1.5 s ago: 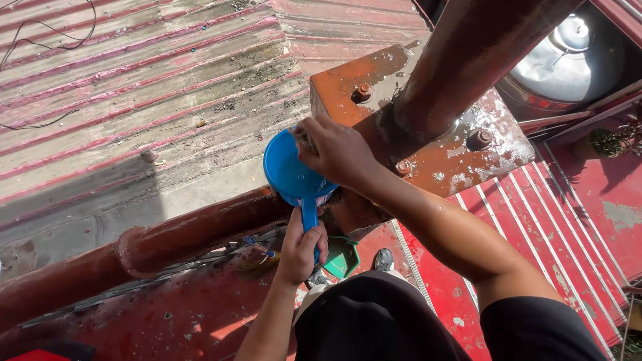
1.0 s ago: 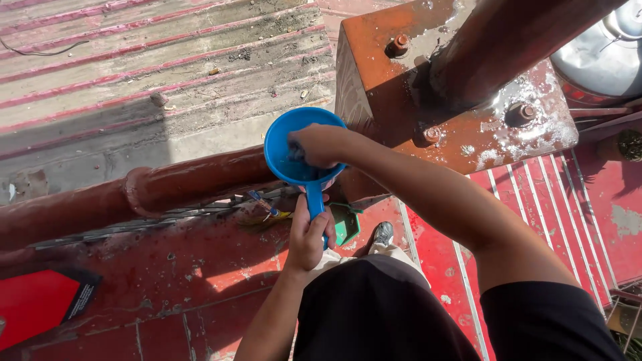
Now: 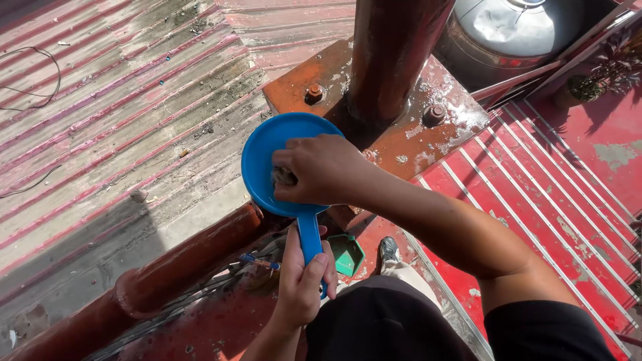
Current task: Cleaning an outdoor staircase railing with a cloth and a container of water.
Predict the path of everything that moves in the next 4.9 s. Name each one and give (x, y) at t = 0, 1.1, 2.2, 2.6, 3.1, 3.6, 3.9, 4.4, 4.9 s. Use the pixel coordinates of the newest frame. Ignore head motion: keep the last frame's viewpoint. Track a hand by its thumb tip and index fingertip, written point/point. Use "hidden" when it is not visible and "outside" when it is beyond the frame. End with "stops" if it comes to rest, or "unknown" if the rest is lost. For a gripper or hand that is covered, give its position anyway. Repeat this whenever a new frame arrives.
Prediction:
blue plastic water dipper: (291, 168) (527, 126) (473, 132) (478, 123) (497, 158) (466, 253) (492, 279) (621, 302) (623, 283)
grey-white cleaning cloth: (285, 176) (547, 72) (505, 64) (491, 61) (429, 178) (439, 257) (483, 280) (624, 301) outside
left hand: (322, 257)/(326, 226) (525, 219)/(523, 197) (507, 215)/(492, 190) (512, 202)/(497, 181) (528, 245)/(512, 220) (458, 320)/(459, 311) (469, 322)/(474, 328) (600, 334)/(586, 355) (612, 319)/(604, 342)
right hand: (279, 190)/(292, 174) (544, 79)/(532, 68) (381, 4)/outside (492, 69)/(485, 58) (453, 187)/(413, 168) (454, 274)/(440, 246) (484, 298)/(476, 271) (625, 328)/(625, 303) (640, 300)/outside

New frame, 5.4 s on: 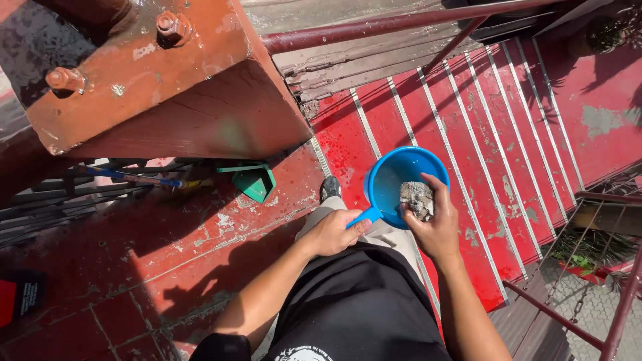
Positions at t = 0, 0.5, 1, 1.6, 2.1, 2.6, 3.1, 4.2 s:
blue plastic water dipper: (405, 189) (397, 139) (406, 120) (337, 72) (327, 72) (322, 72) (344, 72) (352, 69)
grey-white cleaning cloth: (417, 200) (414, 139) (415, 112) (352, 50) (329, 46) (312, 34) (281, 51) (360, 35)
left hand: (369, 219)/(358, 237) (371, 171)/(368, 188) (392, 152)/(396, 167) (348, 113)/(355, 119) (343, 107)/(352, 112) (344, 96)/(346, 100) (369, 91)/(375, 94) (377, 88)/(383, 90)
right hand: (402, 209)/(420, 176) (404, 144)/(408, 130) (406, 118)/(405, 107) (350, 60)/(342, 45) (325, 61)/(317, 44) (318, 49)/(320, 39) (290, 67)/(269, 42) (361, 45)/(352, 40)

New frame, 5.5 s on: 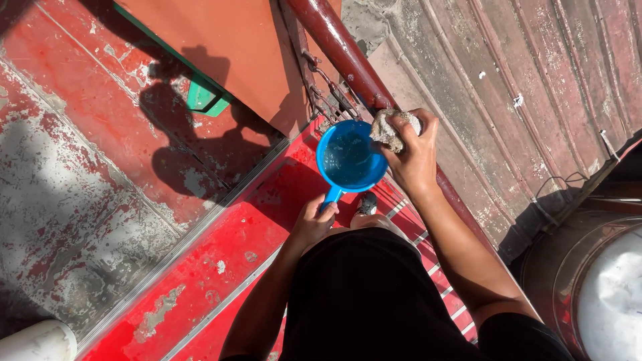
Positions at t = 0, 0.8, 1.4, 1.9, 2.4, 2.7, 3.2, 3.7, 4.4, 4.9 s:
blue plastic water dipper: (351, 158) (353, 160) (321, 137) (300, 104) (278, 82) (274, 83) (326, 133) (316, 135) (359, 169) (308, 139)
grey-white cleaning cloth: (393, 128) (387, 128) (290, 26) (310, 73) outside outside (366, 69) outside (394, 130) (320, 118)
left hand: (337, 207)/(337, 213) (330, 207)/(332, 208) (306, 189)/(308, 198) (293, 158)/(302, 171) (275, 143)/(284, 155) (275, 147)/(284, 161) (311, 186)/(319, 199) (310, 192)/(318, 203) (336, 211)/(333, 206) (299, 190)/(305, 200)
right hand: (381, 147)/(389, 117) (371, 152)/(363, 131) (292, 45)/outside (314, 84)/(303, 73) outside outside (336, 83)/(368, 54) (290, 28)/outside (382, 143)/(387, 128) (314, 135)/(309, 111)

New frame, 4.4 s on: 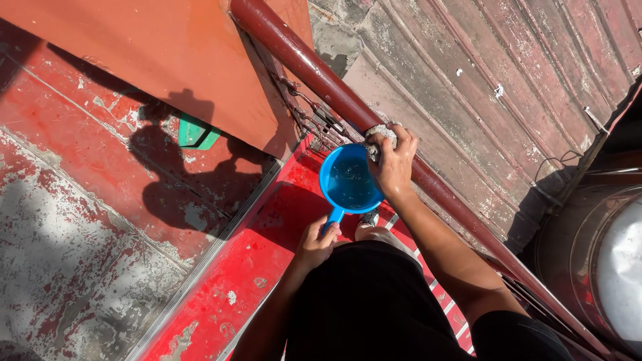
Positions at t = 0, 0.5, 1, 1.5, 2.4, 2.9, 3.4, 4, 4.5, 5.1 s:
blue plastic water dipper: (352, 180) (298, 159) (318, 166) (300, 142) (320, 151) (332, 167) (339, 181) (366, 187) (389, 211) (408, 217)
grey-white cleaning cloth: (379, 139) (305, 139) (303, 171) (287, 91) (329, 115) (350, 141) (342, 190) (376, 195) (416, 203) (431, 196)
left hand: (336, 224)/(332, 220) (296, 210)/(303, 218) (309, 216)/(312, 220) (300, 181)/(304, 188) (306, 183)/(306, 192) (314, 196)/(312, 204) (319, 208)/(319, 221) (354, 216)/(353, 226) (384, 243)/(387, 252) (406, 254)/(405, 260)
right hand: (370, 152)/(372, 139) (302, 155)/(294, 134) (305, 183)/(305, 174) (284, 107)/(280, 78) (326, 127)/(325, 119) (344, 151)/(346, 143) (341, 208)/(342, 195) (368, 202)/(370, 189) (410, 208)/(409, 202) (421, 206)/(428, 192)

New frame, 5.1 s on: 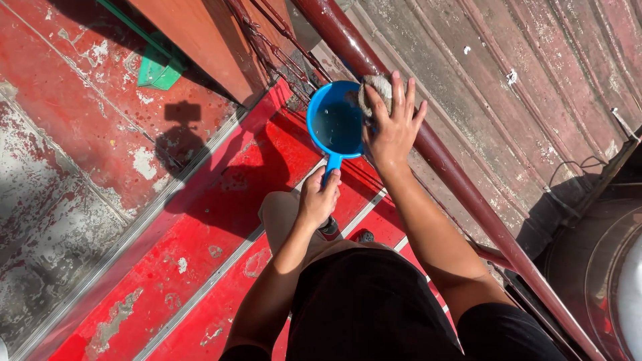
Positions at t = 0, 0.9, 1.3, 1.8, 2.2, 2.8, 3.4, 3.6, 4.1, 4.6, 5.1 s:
blue plastic water dipper: (342, 122) (362, 136) (371, 148) (388, 164) (394, 162) (395, 164) (394, 168) (402, 176) (436, 208) (439, 217) (455, 230)
grey-white cleaning cloth: (375, 95) (408, 117) (403, 110) (416, 129) (441, 147) (439, 148) (440, 146) (441, 149) (468, 190) (447, 172) (484, 201)
left hand: (337, 173)/(338, 185) (357, 185)/(360, 198) (366, 193)/(370, 206) (379, 208)/(380, 220) (379, 204)/(379, 215) (381, 207)/(381, 218) (388, 215)/(389, 224) (399, 221)/(402, 229) (444, 247)/(449, 255) (452, 251)/(458, 256) (466, 264)/(470, 271)
right hand: (366, 117)/(367, 84) (387, 122)/(419, 95) (385, 114)/(407, 87) (403, 138)/(409, 114) (419, 158)/(438, 134) (417, 160)/(439, 135) (416, 156)/(442, 135) (420, 157)/(444, 139) (456, 200)/(459, 188) (439, 188)/(441, 184) (469, 214)/(478, 199)

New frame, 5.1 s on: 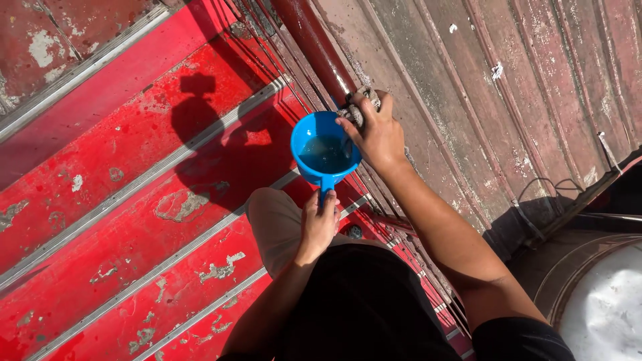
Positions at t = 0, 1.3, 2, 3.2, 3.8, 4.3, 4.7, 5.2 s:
blue plastic water dipper: (327, 148) (314, 139) (322, 152) (360, 193) (359, 205) (376, 225) (377, 236) (379, 235)
grey-white cleaning cloth: (359, 105) (338, 96) (345, 95) (408, 182) (406, 190) (408, 224) (359, 228) hidden
left hand: (332, 194)/(338, 205) (316, 186)/(322, 198) (314, 202)/(319, 211) (336, 233)/(336, 244) (341, 245)/(340, 254) (368, 267)/(372, 277) (377, 276)/(378, 283) (376, 279)/(378, 284)
right hand: (339, 121)/(352, 101) (333, 112)/(323, 105) (331, 108)/(330, 91) (390, 190)/(399, 168) (391, 197)/(405, 180) (398, 229)/(396, 220) (358, 244)/(354, 224) (378, 192)/(381, 186)

